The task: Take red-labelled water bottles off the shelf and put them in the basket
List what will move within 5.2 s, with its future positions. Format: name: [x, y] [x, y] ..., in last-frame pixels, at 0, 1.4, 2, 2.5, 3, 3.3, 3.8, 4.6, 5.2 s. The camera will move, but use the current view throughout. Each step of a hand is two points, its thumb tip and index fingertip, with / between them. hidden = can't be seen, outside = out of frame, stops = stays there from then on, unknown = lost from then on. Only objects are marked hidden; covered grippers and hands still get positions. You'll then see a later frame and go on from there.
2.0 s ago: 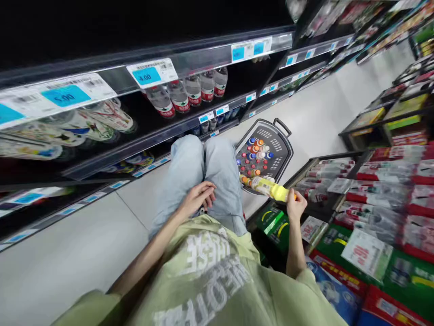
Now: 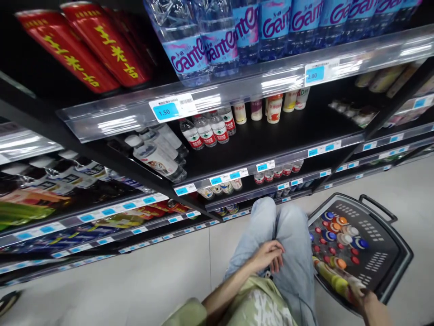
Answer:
red-labelled water bottle: [227, 118] [227, 118] [227, 118] [227, 118] [243, 118] [255, 136] [282, 164] [283, 213] [275, 209]
left hand: [285, 252]/[284, 252] [260, 206]/[259, 204] [233, 139]/[233, 130] unknown
right hand: [349, 283]/[351, 286] [279, 213]/[292, 202] [282, 213]/[293, 205] [280, 212]/[291, 204] [279, 211]/[289, 203] [280, 212]/[290, 204] [282, 212]/[291, 203] [270, 224]/[278, 222] [266, 227]/[272, 218]

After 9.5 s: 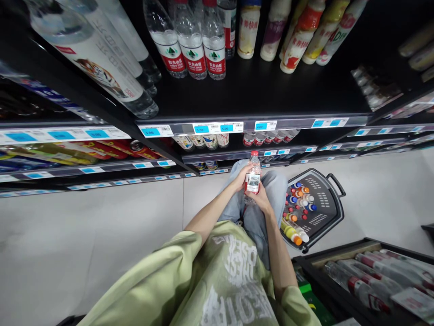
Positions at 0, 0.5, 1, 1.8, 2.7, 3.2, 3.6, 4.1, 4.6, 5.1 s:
red-labelled water bottle: [253, 177] [252, 177] [251, 178] [249, 178] [251, 177] [251, 177] [253, 177] [254, 176] [250, 181] [249, 186]
right hand: [245, 191]/[250, 181] [246, 191]/[250, 180] [250, 191]/[252, 182] [254, 193]/[254, 182] [253, 190]/[254, 181] [252, 190]/[254, 181] [247, 192]/[255, 181] [246, 187]/[255, 180] [250, 180]/[246, 184] [253, 177]/[243, 190]

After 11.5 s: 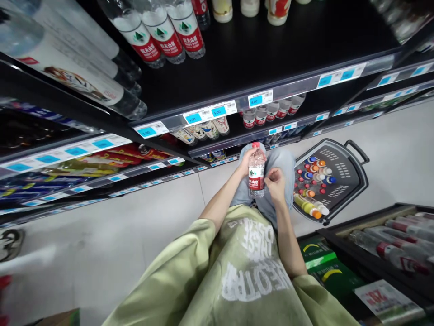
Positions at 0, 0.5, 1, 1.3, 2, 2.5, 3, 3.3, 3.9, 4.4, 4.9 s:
red-labelled water bottle: hidden hidden [256, 170] [255, 170] [268, 170] [275, 174] [276, 187] [296, 188] [338, 206] [344, 201] [332, 197]
right hand: [266, 178]/[272, 175] [265, 179]/[268, 175] [267, 179]/[276, 174] [267, 178]/[276, 174] [265, 165]/[269, 161] [284, 166]/[283, 166] [305, 185]/[300, 193] [322, 198]/[316, 202] [368, 214]/[355, 220] [355, 198]/[357, 203] [341, 193]/[345, 197]

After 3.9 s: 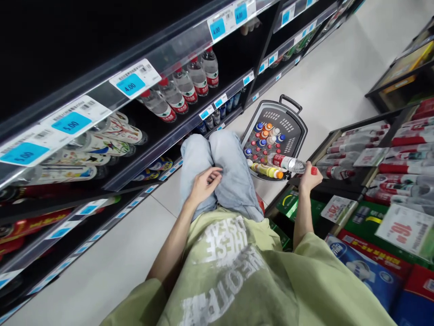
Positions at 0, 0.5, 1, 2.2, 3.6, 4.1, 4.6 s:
red-labelled water bottle: [290, 164] [294, 156] [286, 155] [286, 153] hidden hidden hidden
left hand: [221, 176]/[222, 171] [222, 176]/[224, 173] [223, 177]/[225, 175] [226, 175]/[224, 175] [221, 202]/[224, 190] [30, 118]/[34, 97] unknown
right hand: [311, 160]/[305, 170] [301, 150]/[303, 153] [290, 149]/[294, 151] [287, 149]/[291, 143] [208, 145]/[213, 137] [207, 145]/[212, 140] [205, 145]/[209, 140]

